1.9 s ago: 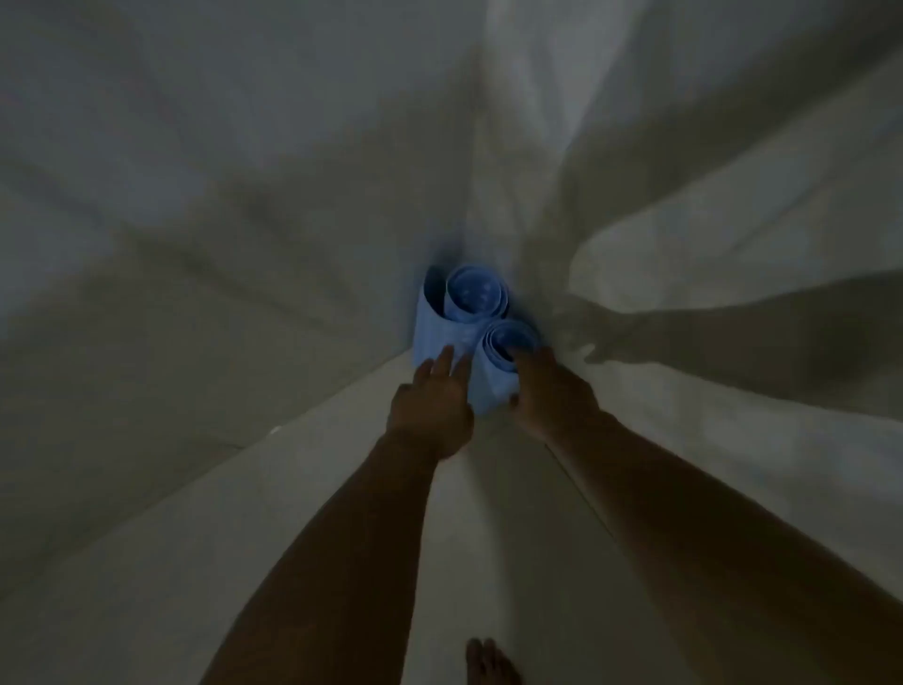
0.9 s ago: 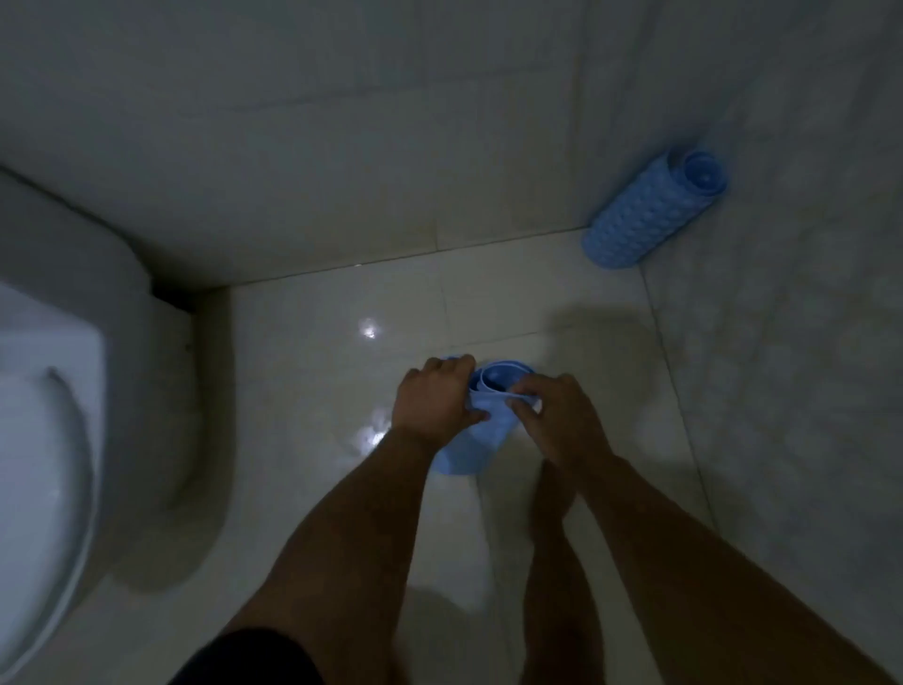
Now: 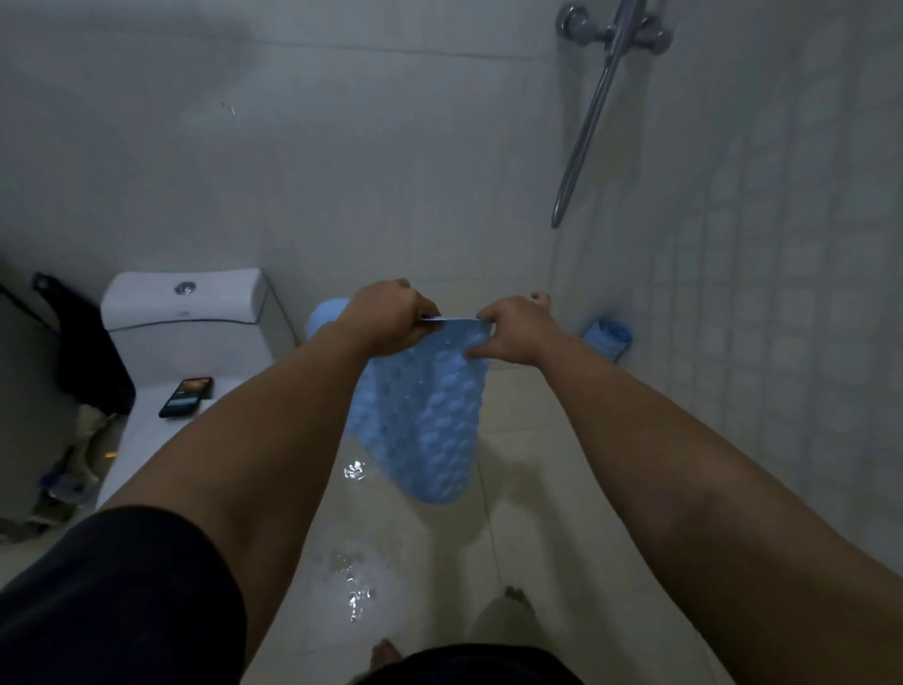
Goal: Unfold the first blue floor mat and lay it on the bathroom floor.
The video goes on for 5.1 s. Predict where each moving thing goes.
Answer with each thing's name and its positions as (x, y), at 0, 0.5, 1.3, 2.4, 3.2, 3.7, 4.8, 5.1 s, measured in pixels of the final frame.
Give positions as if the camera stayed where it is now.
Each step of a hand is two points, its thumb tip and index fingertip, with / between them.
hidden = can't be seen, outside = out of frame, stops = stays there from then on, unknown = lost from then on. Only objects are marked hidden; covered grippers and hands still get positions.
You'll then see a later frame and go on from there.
blue rubber bath mat: (416, 395) (454, 382) (482, 541) (446, 456) stops
left hand: (439, 319)/(438, 316) (461, 281)/(438, 288) (436, 461)/(421, 481) (424, 468)/(409, 450) (418, 454)/(398, 437) (417, 452)/(396, 433) (403, 440)/(384, 423) (402, 441)/(384, 424)
right hand: (465, 355)/(479, 336) (562, 380)/(573, 374) (563, 475)/(571, 483) (461, 466)/(467, 455) (433, 456)/(452, 431) (433, 453)/(451, 428) (422, 437)/(429, 423) (411, 441)/(413, 431)

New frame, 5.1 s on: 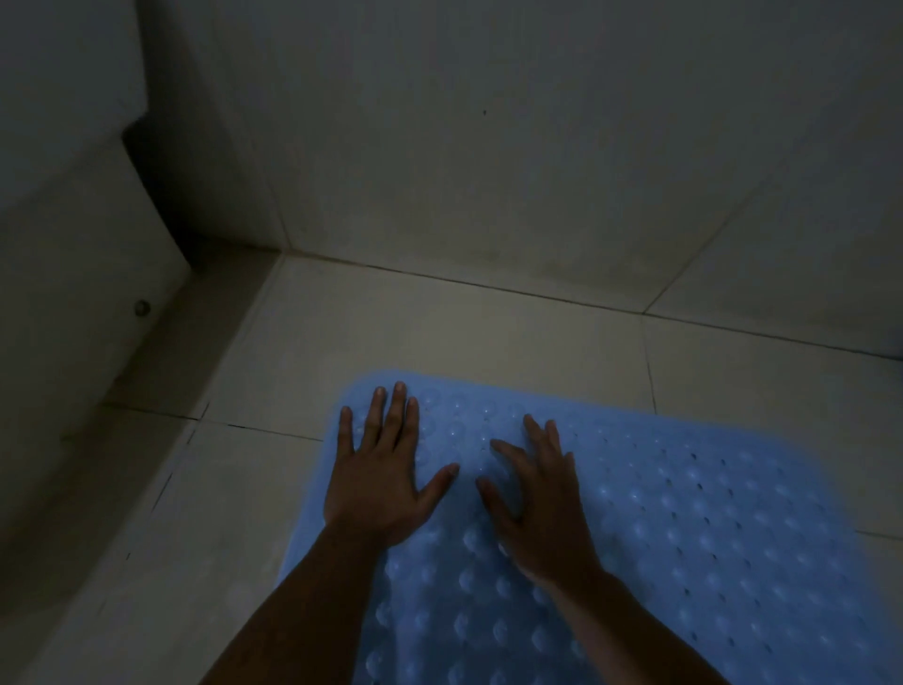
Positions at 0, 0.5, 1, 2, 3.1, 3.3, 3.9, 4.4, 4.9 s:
left hand: (453, 465)/(411, 398) (424, 420)/(405, 391) (395, 431)/(386, 397) (558, 466)/(531, 410) (573, 459)/(553, 417) (545, 463)/(529, 424) (590, 443)/(580, 392) (702, 510)/(666, 445) (708, 464)/(672, 446)
right hand: (483, 479)/(493, 441) (456, 419)/(468, 384) (420, 444)/(457, 398) (591, 386)/(579, 412) (580, 464)/(599, 428) (572, 468)/(599, 427) (658, 417)/(648, 433) (753, 489)/(739, 464) (725, 472)/(728, 430)

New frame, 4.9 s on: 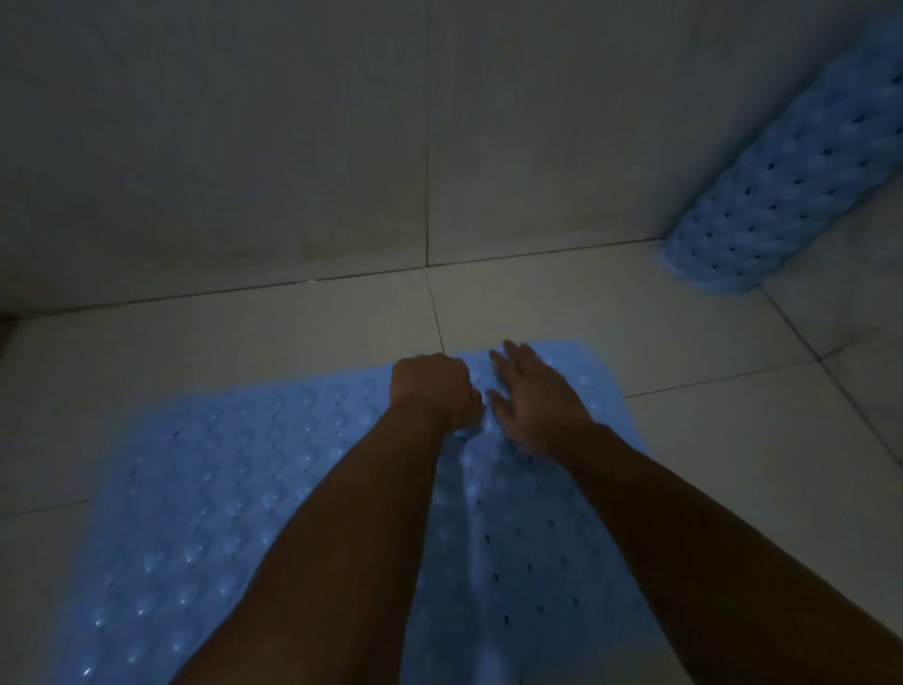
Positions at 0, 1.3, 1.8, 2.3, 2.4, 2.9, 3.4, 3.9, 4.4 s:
left hand: (472, 388)/(450, 382) (580, 409)/(554, 363) (578, 407)/(557, 363) (535, 397)/(522, 372) (543, 418)/(529, 386) (529, 431)/(517, 399) (515, 434)/(500, 399) (508, 427)/(490, 391) (591, 495)/(558, 433)
right hand: (489, 390)/(495, 351) (603, 358)/(595, 346) (614, 380)/(608, 365) (552, 417)/(577, 379) (551, 419)/(578, 379) (547, 422)/(576, 379) (541, 463)/(574, 412) (539, 457)/(565, 408) (597, 408)/(588, 397)

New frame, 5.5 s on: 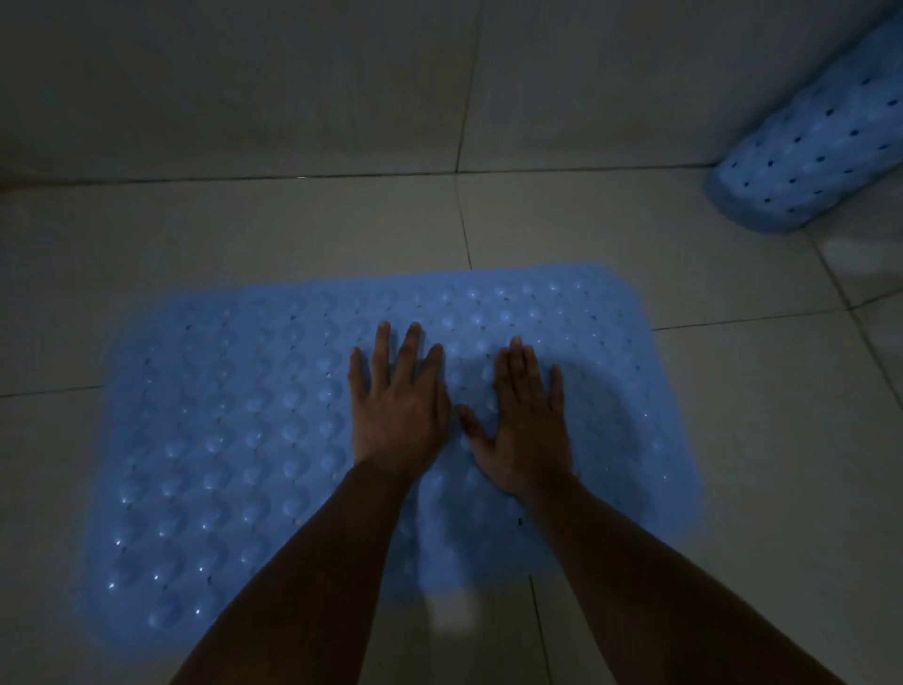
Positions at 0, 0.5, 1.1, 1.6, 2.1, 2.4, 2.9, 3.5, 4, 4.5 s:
left hand: (440, 387)/(428, 350) (498, 413)/(478, 358) (515, 424)/(470, 360) (364, 388)/(346, 350) (335, 389)/(319, 349) (315, 385)/(298, 343) (392, 413)/(357, 358) (362, 392)/(357, 373) (209, 434)/(196, 386) (188, 439)/(175, 399)
right hand: (464, 409)/(509, 354) (519, 343)/(524, 325) (518, 359)/(511, 349) (408, 373)/(427, 332) (367, 415)/(405, 355) (364, 408)/(403, 354) (387, 354)/(406, 323) (395, 339)/(410, 315) (246, 444)/(282, 380) (234, 444)/(274, 376)

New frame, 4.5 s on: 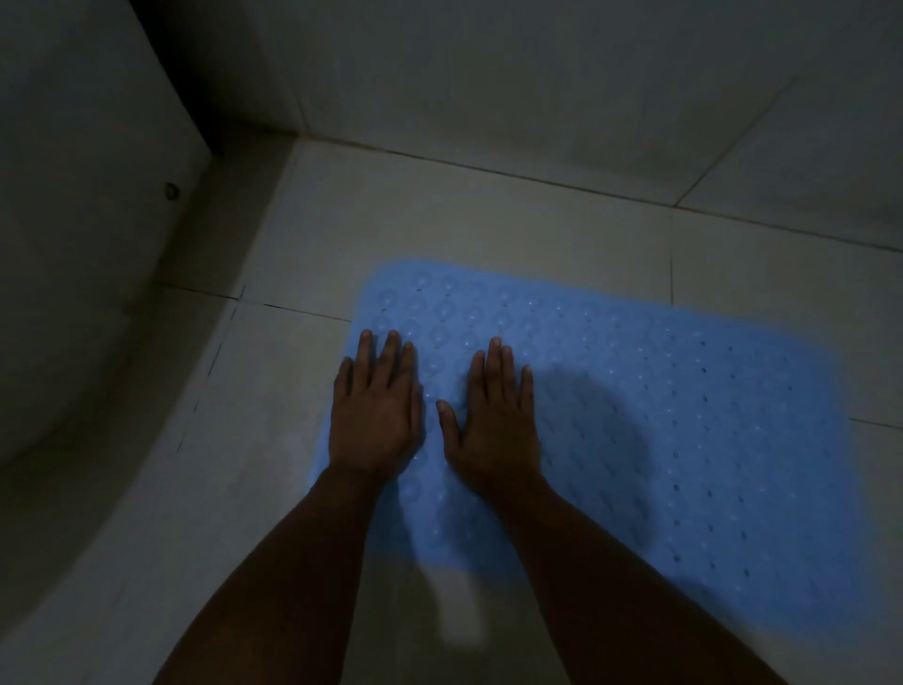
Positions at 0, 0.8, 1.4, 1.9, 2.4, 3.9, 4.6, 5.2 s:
left hand: (416, 388)/(404, 350) (483, 402)/(464, 351) (467, 375)/(456, 344) (354, 394)/(335, 353) (310, 385)/(296, 342) (431, 412)/(397, 355) (410, 407)/(401, 367) (399, 416)/(386, 372)
right hand: (446, 403)/(485, 355) (520, 338)/(510, 334) (528, 334)/(521, 336) (368, 394)/(397, 342) (358, 394)/(394, 339) (466, 368)/(474, 337) (430, 439)/(464, 385) (465, 412)/(462, 388)

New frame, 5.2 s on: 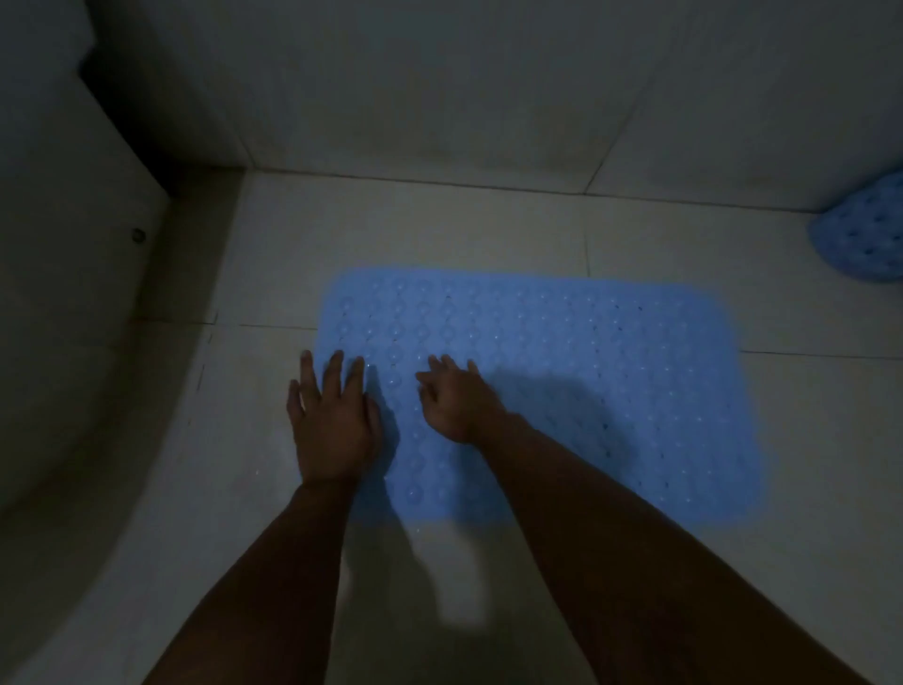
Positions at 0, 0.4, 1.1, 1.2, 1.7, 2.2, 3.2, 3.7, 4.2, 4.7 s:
left hand: (366, 398)/(352, 364) (539, 418)/(518, 370) (546, 423)/(521, 375) (549, 408)/(522, 374) (528, 406)/(514, 369) (529, 389)/(515, 358) (660, 463)/(633, 402) (653, 437)/(633, 398) (641, 414)/(634, 373) (641, 406)/(630, 366)
right hand: (422, 388)/(420, 369) (545, 361)/(538, 339) (586, 402)/(580, 388) (587, 400)/(583, 385) (540, 423)/(559, 382) (538, 423)/(560, 380) (699, 398)/(692, 394) (705, 414)/(700, 411) (652, 440)/(677, 401) (642, 441)/(672, 399)

